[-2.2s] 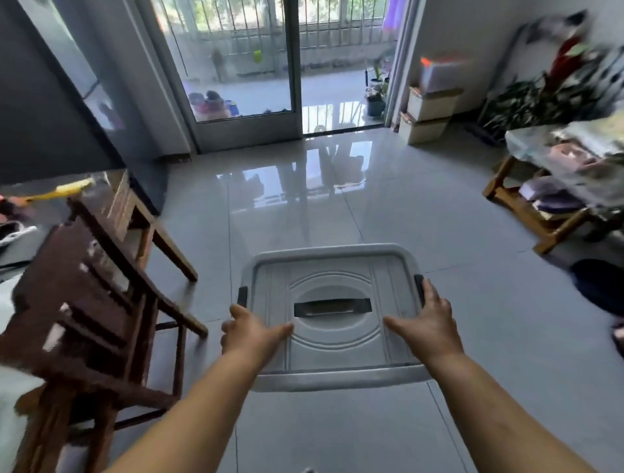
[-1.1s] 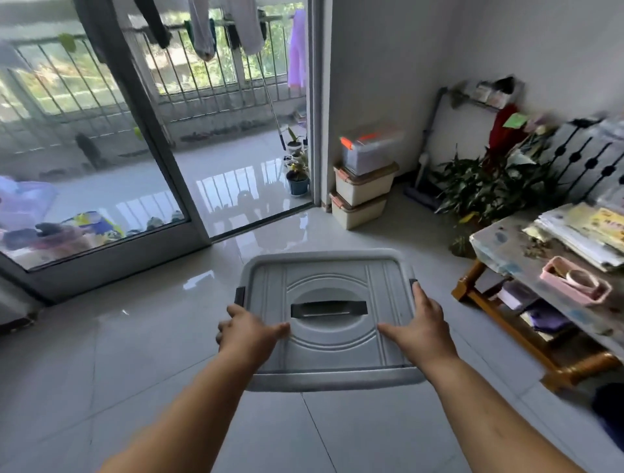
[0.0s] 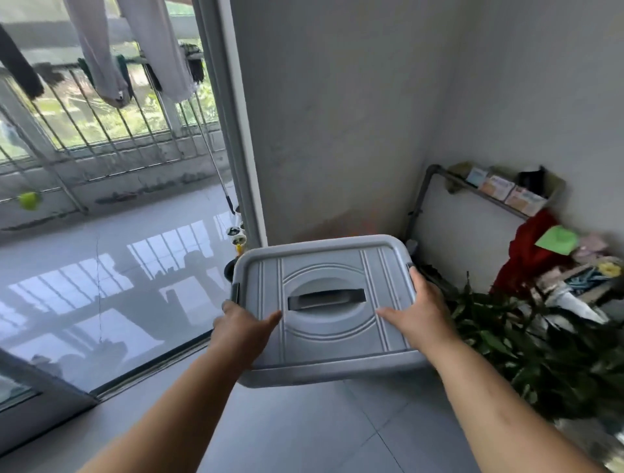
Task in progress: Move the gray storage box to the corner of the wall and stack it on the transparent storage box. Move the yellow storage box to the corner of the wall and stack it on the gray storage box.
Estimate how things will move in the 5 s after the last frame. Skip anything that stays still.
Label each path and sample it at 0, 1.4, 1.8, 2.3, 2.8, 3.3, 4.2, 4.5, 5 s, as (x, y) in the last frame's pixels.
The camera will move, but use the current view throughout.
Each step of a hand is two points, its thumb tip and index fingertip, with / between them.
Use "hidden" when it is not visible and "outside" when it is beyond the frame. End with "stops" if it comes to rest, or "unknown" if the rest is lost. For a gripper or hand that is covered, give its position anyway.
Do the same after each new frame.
gray-lidded storage box: (327, 306) (331, 230) (330, 232) (333, 228) (340, 222) stops
left hand: (281, 310)/(229, 306) (318, 215)/(292, 226) (318, 219)/(290, 230) (308, 221)/(278, 231) (256, 285)/(220, 306) outside unknown
right hand: (377, 308)/(412, 266) (366, 201)/(368, 186) (363, 204)/(367, 184) (354, 198)/(357, 179) (310, 220)/(307, 206) (156, 463)/(152, 443) unknown

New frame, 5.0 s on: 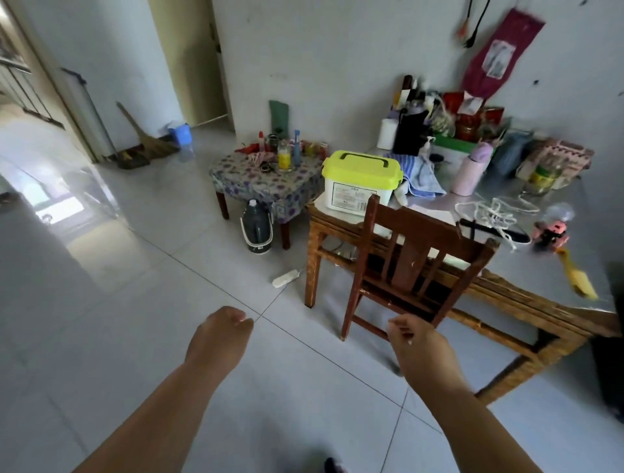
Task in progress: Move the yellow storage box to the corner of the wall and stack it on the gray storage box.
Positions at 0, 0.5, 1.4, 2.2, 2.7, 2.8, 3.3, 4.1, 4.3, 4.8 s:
yellow-lidded storage box: (361, 180) (361, 180) (361, 174) (408, 112) (484, 155) (507, 197) outside hidden hidden hidden
left hand: (244, 319)/(245, 318) (271, 191)/(268, 193) (341, 159)/(332, 163) (388, 87)/(381, 88) (456, 108)/(455, 106) (478, 140)/(479, 137) outside unknown
right hand: (392, 322)/(387, 326) (350, 192)/(353, 190) (379, 168)/(403, 179) (431, 108)/(474, 118) (517, 162)/(616, 193) (543, 211)/outside unknown

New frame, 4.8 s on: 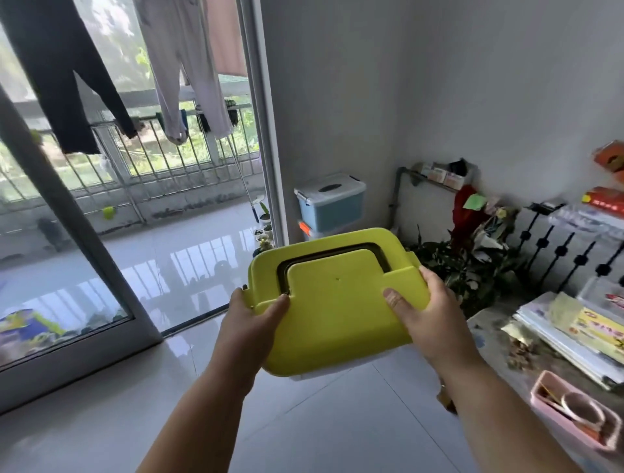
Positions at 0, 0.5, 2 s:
yellow-lidded storage box: (336, 300) (359, 203) (330, 159)
left hand: (286, 293)/(259, 287) (332, 194)/(316, 197) (313, 156)/(303, 161)
right hand: (386, 290)/(419, 262) (387, 194)/(408, 186) (342, 153)/(349, 152)

